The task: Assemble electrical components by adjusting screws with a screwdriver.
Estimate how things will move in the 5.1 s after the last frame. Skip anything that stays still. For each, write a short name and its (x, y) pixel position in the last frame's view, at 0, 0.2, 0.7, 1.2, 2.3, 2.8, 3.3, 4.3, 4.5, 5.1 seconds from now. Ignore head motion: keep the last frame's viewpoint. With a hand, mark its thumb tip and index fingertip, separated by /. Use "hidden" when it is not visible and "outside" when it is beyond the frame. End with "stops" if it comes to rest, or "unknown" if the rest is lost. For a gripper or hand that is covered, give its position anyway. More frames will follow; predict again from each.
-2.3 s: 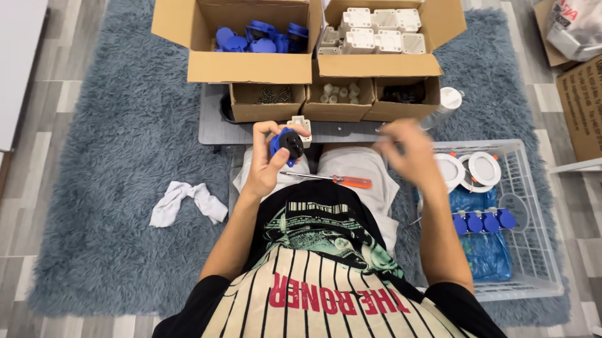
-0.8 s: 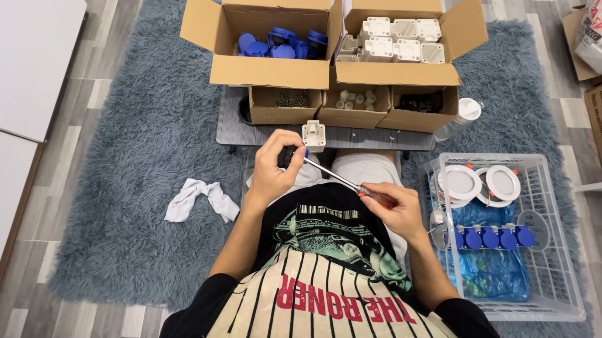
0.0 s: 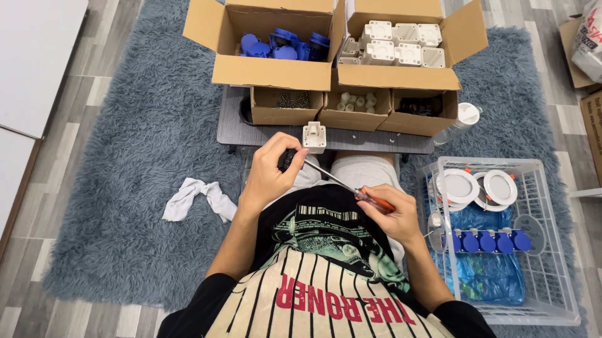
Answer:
blue socket cover with black insert: (288, 160) (287, 159) (285, 159) (285, 155) (281, 157) (280, 152) (282, 155) (280, 154) stops
orange-handled screwdriver: (350, 189) (350, 188) (343, 190) (344, 190) (335, 191) (329, 194) (328, 197) (328, 194) stops
left hand: (305, 149)/(301, 154) (305, 148)/(300, 153) (303, 149)/(298, 153) (302, 147)/(296, 149) (299, 144)/(294, 156) (297, 138)/(292, 149) (300, 143)/(294, 155) (299, 144)/(291, 156) (298, 143)/(292, 156) (295, 140)/(291, 154)
right hand: (359, 201)/(362, 192) (359, 202)/(361, 191) (356, 206)/(357, 196) (354, 205)/(355, 191) (342, 206)/(341, 193) (343, 207)/(335, 199) (345, 205)/(333, 205) (337, 207)/(332, 197) (343, 204)/(331, 204) (339, 207)/(330, 201)

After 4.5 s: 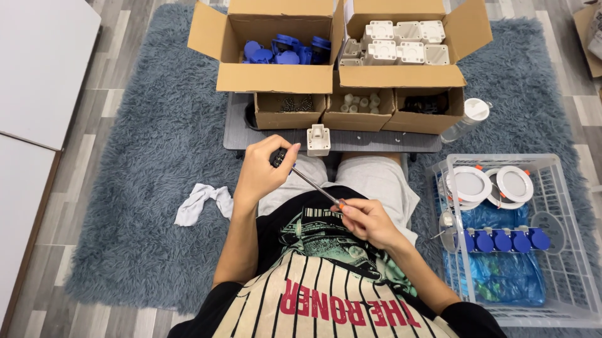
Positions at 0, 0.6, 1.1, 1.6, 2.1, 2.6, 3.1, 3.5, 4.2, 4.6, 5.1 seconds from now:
blue socket cover with black insert: (279, 158) (276, 158) (272, 153) (277, 152) (279, 153) (270, 151) (276, 147) (323, 167) (330, 188) (329, 183) (329, 165)
orange-handled screwdriver: (330, 197) (327, 195) (325, 194) (331, 193) (331, 193) (327, 191) (335, 183) (345, 186) stops
left hand: (297, 146)/(293, 158) (294, 142)/(291, 156) (290, 137)/(287, 151) (296, 141)/(287, 150) (298, 143)/(289, 155) (287, 141)/(281, 148) (293, 155)/(284, 131) (322, 151)/(335, 156) (320, 164)/(326, 186) (324, 161)/(330, 175) (335, 176)/(333, 151)
right hand: (347, 205)/(335, 205) (344, 207)/(335, 202) (336, 208)/(329, 198) (339, 207)/(340, 195) (341, 208)/(338, 197) (340, 207)/(337, 196) (350, 193)/(346, 182) (329, 192)/(340, 152) (352, 201)/(335, 179) (320, 197)/(331, 165) (326, 186)/(343, 149)

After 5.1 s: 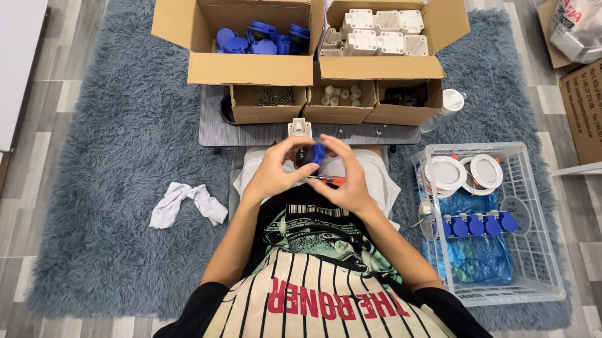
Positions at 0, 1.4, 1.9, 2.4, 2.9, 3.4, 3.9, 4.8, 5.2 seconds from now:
blue socket cover with black insert: (309, 156) (316, 157) (316, 157) (312, 159) (258, 27) stops
white square socket housing: (299, 130) (299, 130) (299, 130) (299, 130) (299, 130) (301, 133) (320, 147) (327, 147) (330, 145)
left hand: (315, 167)/(313, 141) (316, 171)/(316, 143) (316, 172)/(320, 153) (316, 172)/(318, 141) (269, 81)/(263, 65) (316, 148)/(294, 115) (326, 167)/(317, 129) stops
right hand: (307, 178)/(323, 139) (324, 165)/(324, 148) (329, 162)/(325, 141) (325, 165)/(327, 140) (334, 160)/(336, 141) (330, 152)/(332, 137) (342, 146)/(333, 129) (340, 152)/(337, 130) (330, 155)/(334, 132)

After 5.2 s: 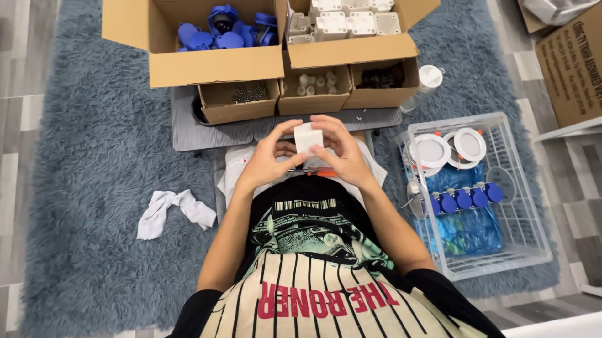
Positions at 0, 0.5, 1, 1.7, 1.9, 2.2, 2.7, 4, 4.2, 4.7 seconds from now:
white square socket housing: (309, 139) (308, 141) (302, 139) (304, 86) (309, 9) (294, 1) outside (274, 8) stops
assembled white socket with blue lid: (493, 192) (493, 192) (493, 192) (493, 192) (493, 192) (493, 192) (493, 192) (479, 157) (490, 167) (347, 133)
left hand: (306, 160)/(300, 122) (309, 159)/(304, 126) (309, 160)/(303, 128) (296, 144)/(286, 115) (307, 151)/(304, 133) (310, 156)/(311, 142) (310, 158)/(311, 145) (306, 174)/(291, 165) (310, 178)/(297, 167) (304, 161)/(299, 134)
right hand: (311, 149)/(312, 124) (321, 141)/(315, 120) (319, 140)/(316, 113) (329, 94)/(324, 60) (326, 8)/outside (311, 12)/(315, 2) outside (476, 151)/(486, 147) (497, 165)/(509, 159) (364, 140)/(366, 122)

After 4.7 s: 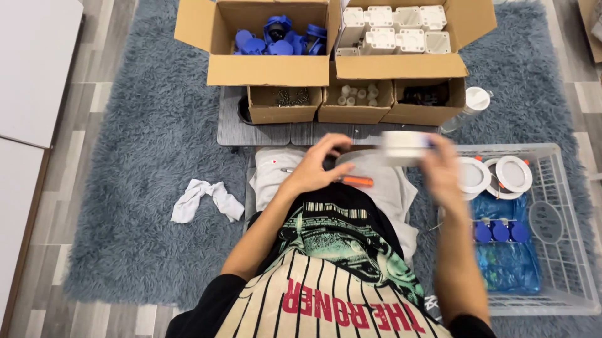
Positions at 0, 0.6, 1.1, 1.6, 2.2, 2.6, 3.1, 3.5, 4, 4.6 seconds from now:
assembled white socket with blue lid: (407, 146) (333, 140) (329, 139) (328, 141) (328, 139) (330, 139) (331, 141) (331, 140) (333, 140) (337, 144)
small white cable gland: hidden (326, 136) (321, 135) (322, 136) (322, 132) (321, 132) (323, 136) (321, 132) (321, 134) (354, 102)
left hand: (354, 168)/(353, 142) (330, 141)/(332, 129) (325, 138)/(326, 129) (327, 138)/(332, 128) (332, 136)/(324, 129) (330, 136)/(322, 130) (324, 140)/(332, 132) (331, 136)/(324, 131) (322, 138)/(331, 128) (354, 112)/(352, 109)
right hand: (417, 155)/(421, 137) (341, 145)/(342, 130) (328, 152)/(338, 127) stops

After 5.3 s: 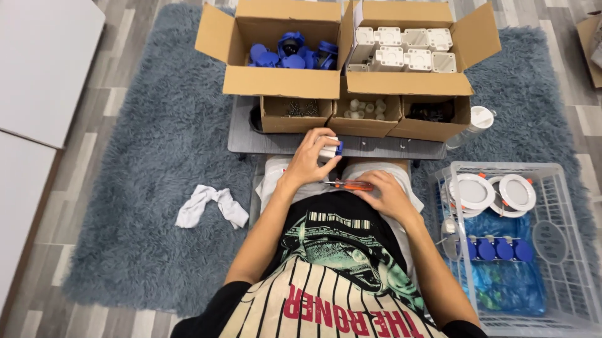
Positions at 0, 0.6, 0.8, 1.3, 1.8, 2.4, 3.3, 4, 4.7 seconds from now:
orange-handled screwdriver: (340, 184) (374, 184) (405, 177) (400, 171) (395, 169) (392, 173) stops
right hand: (357, 194)/(357, 181) (396, 181)/(391, 176) (440, 179)/(432, 173) (440, 176)/(433, 171) (433, 174)/(426, 168) (414, 176)/(412, 170) (406, 181)/(410, 170) (419, 168)/(406, 170) (407, 178)/(412, 167)

